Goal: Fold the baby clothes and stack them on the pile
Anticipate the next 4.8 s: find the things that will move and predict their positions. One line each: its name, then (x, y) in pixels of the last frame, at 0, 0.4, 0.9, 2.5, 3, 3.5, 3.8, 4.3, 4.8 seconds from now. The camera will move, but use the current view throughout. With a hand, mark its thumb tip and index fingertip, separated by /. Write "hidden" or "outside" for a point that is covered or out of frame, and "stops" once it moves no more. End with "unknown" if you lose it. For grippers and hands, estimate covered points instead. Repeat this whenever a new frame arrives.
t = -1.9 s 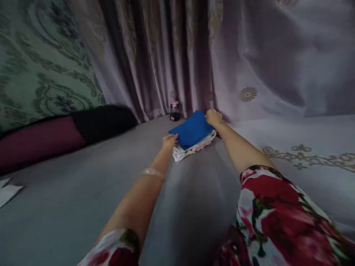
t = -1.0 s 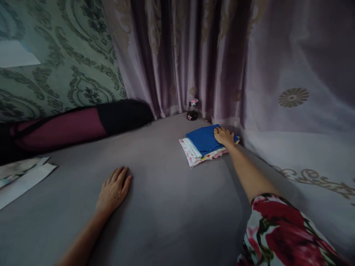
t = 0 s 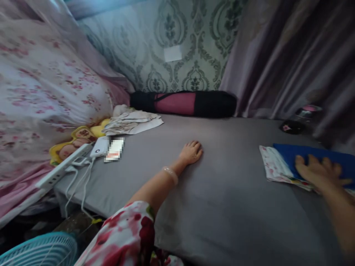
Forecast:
white patterned long-sleeve baby shirt: (132, 118) (132, 118) (132, 118) (130, 114) (142, 110) (171, 127) (180, 132) (187, 129) (209, 146)
left hand: (202, 150)/(201, 145) (202, 150)/(203, 145) (163, 138)/(164, 137) (119, 116)/(119, 114) (143, 97)/(145, 97) (175, 107)/(174, 107) (186, 107)/(189, 102) (183, 104)/(183, 99) (176, 115)/(176, 116)

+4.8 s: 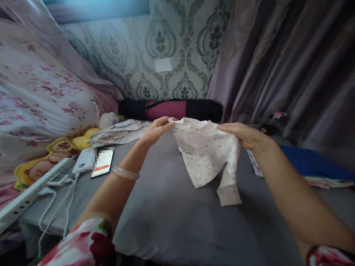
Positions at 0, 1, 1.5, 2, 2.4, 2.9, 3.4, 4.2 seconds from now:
white patterned long-sleeve baby shirt: (204, 151) (188, 146) (191, 121) (193, 126) (193, 125) (193, 126) (195, 147) (186, 172)
left hand: (175, 123)/(174, 124) (156, 110)/(154, 111) (167, 100)/(166, 102) unknown
right hand: (216, 128)/(214, 131) (228, 116)/(229, 119) (222, 106)/(219, 108) (224, 101)/(223, 106) (222, 101)/(220, 106) (228, 99)/(222, 99) (252, 112)/(243, 110) (206, 142)/(206, 144)

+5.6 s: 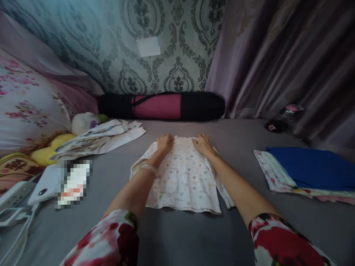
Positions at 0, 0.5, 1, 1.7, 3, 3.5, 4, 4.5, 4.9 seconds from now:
left hand: (173, 138)/(171, 139) (161, 138)/(157, 144) (149, 160)/(146, 160) (142, 170)/(140, 163) (142, 169)/(140, 163) (145, 169)/(141, 164) (129, 159)/(132, 159) (130, 168)/(132, 163) (118, 159)/(110, 160)

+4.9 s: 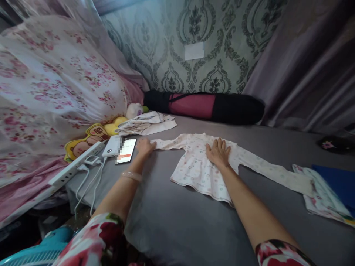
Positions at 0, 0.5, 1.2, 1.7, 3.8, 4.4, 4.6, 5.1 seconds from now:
left hand: (155, 142)/(148, 142) (155, 136)/(154, 137) (185, 139)/(188, 140) (195, 142)/(197, 139) unknown
right hand: (208, 145)/(216, 141) (208, 145)/(216, 141) (208, 145)/(216, 141) (210, 146)/(216, 141) (237, 166)/(238, 167) (235, 169)/(236, 164) (232, 181)/(232, 171) (235, 200)/(230, 190)

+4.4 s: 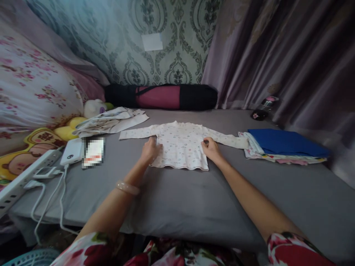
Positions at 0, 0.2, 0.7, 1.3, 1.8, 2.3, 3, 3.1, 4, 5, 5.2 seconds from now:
left hand: (161, 145)/(156, 141) (161, 152)/(158, 144) (156, 158)/(156, 156) (177, 144)/(177, 138) (174, 132)/(171, 127) (175, 128)/(172, 124) (176, 154)/(176, 145) (175, 157)/(175, 147) (171, 161)/(174, 153) (173, 162)/(174, 153) (177, 153)/(177, 148)
right hand: (202, 143)/(203, 140) (201, 152)/(200, 146) (204, 165)/(201, 160) (181, 147)/(182, 140) (183, 133)/(187, 128) (184, 128)/(187, 123) (178, 156)/(179, 145) (178, 161)/(177, 150) (223, 150)/(218, 153) (240, 126)/(240, 126) (241, 113)/(238, 114)

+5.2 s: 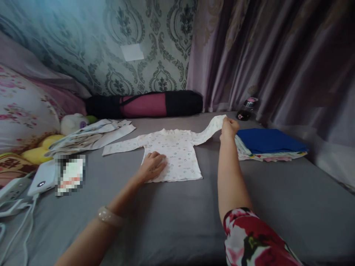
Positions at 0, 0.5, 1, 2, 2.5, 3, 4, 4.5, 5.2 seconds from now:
left hand: (166, 163)/(166, 157) (190, 143)/(190, 137) (196, 144)/(193, 134) (163, 136)/(161, 137) (155, 131)/(161, 136) (161, 139)/(164, 135) (156, 143)/(159, 137) stops
right hand: (225, 117)/(223, 117) (228, 118)/(229, 117) (226, 114)/(227, 114) (207, 112)/(206, 111) (157, 139)/(155, 142) (176, 137)/(173, 137) (187, 137)/(187, 133) (194, 146)/(193, 143) (162, 144)/(163, 137)

